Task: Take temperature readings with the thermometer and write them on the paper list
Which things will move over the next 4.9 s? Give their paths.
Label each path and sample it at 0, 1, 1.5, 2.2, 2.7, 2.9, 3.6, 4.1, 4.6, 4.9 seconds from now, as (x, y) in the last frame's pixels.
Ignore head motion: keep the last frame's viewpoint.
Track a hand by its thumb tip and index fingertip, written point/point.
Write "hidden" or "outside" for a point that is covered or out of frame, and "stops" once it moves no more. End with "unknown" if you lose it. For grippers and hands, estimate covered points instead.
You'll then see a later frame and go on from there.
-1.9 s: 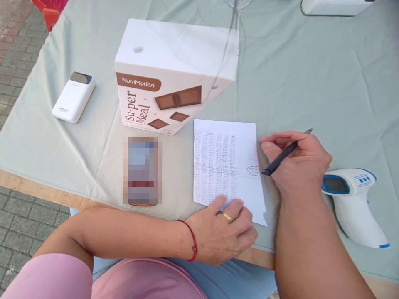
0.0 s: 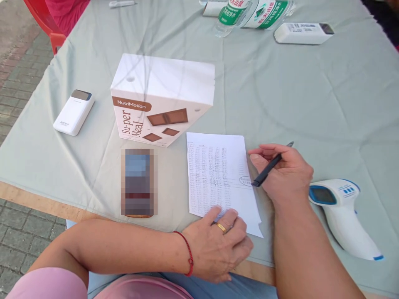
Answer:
black pen: (273, 164) (250, 209) (206, 176) stops
white and blue infrared thermometer: (342, 214) (342, 214) (332, 202) (382, 199) (202, 167) (188, 140) (182, 135) (179, 135) (169, 135) (170, 135)
white and brown Super Meal box: (161, 101) (161, 101) (152, 104) (142, 104) (143, 103) (141, 100) (142, 99) (142, 98) (134, 102) (136, 102)
left hand: (231, 268)/(244, 236) (131, 100)/(88, 68) (143, 134)/(136, 108) (127, 112)/(124, 104) (130, 111)/(125, 102) (129, 110)/(124, 103) (132, 109)/(127, 101) (131, 109)/(124, 100) (125, 110)/(120, 101) (126, 110)/(118, 100)
right hand: (250, 156)/(259, 150) (242, 179)/(229, 172) (297, 204)/(342, 219) (316, 204)/(307, 195) (191, 169)/(182, 157) (172, 148)/(166, 157) (171, 139)/(163, 149) (165, 140)/(160, 153) (158, 139)/(155, 154) (157, 138)/(155, 154)

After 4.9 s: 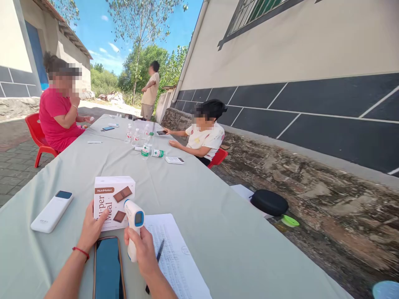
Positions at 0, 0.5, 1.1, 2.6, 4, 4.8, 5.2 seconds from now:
white and blue infrared thermometer: (134, 225) (135, 224) (134, 224) (134, 225) (126, 213) stops
right hand: (128, 227)/(128, 240) (128, 227)/(128, 239) (128, 228)/(128, 241) (128, 228)/(128, 241) (121, 216)/(120, 223) stops

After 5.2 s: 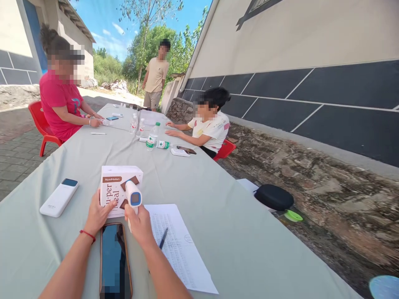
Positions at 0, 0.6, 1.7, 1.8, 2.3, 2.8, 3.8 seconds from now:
white and blue infrared thermometer: (133, 202) (133, 201) (133, 202) (134, 202) (140, 206) (197, 243) (216, 258)
white and brown Super Meal box: (121, 191) (121, 191) (122, 191) (121, 191) (122, 189) (120, 183) (119, 182)
right hand: (127, 205)/(125, 208) (127, 205)/(126, 210) (128, 205)/(128, 213) (128, 206)/(127, 213) (132, 208)/(133, 216) (185, 245)/(186, 257) (200, 260)/(202, 272)

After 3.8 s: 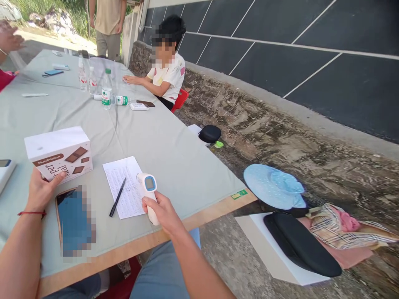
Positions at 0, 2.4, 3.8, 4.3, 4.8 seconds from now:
black pen: (118, 197) hidden (148, 166) stops
white and blue infrared thermometer: (149, 194) (176, 180) stops
left hand: (67, 171)/(58, 163) (166, 218)/(172, 195) (143, 191)/(137, 178) stops

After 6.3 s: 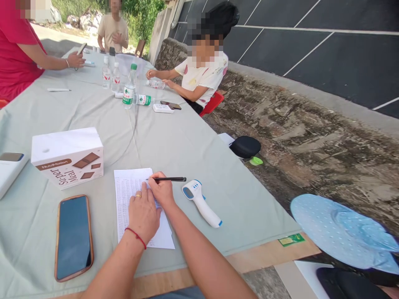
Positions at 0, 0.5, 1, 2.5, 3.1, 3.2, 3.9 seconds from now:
black pen: (167, 179) (169, 179) (168, 179) (126, 209) (126, 209) (126, 209) hidden
white and blue infrared thermometer: (200, 202) (200, 202) (200, 202) (200, 202) (194, 197) (192, 198) (81, 188)
white and brown Super Meal box: (69, 158) (69, 158) (69, 158) (72, 161) (74, 161) stops
left hand: (156, 207)/(150, 191) (156, 207)/(151, 191) (157, 207)/(151, 191) (66, 178)/(44, 159) (69, 179)/(57, 164) (69, 180)/(58, 165) (60, 173)/(61, 167)
right hand: (150, 179)/(150, 181) (151, 178)/(152, 181) (151, 178)/(152, 180) (136, 192)/(128, 185) (189, 201)/(195, 200) (188, 200)/(191, 202) (82, 188)/(87, 203)

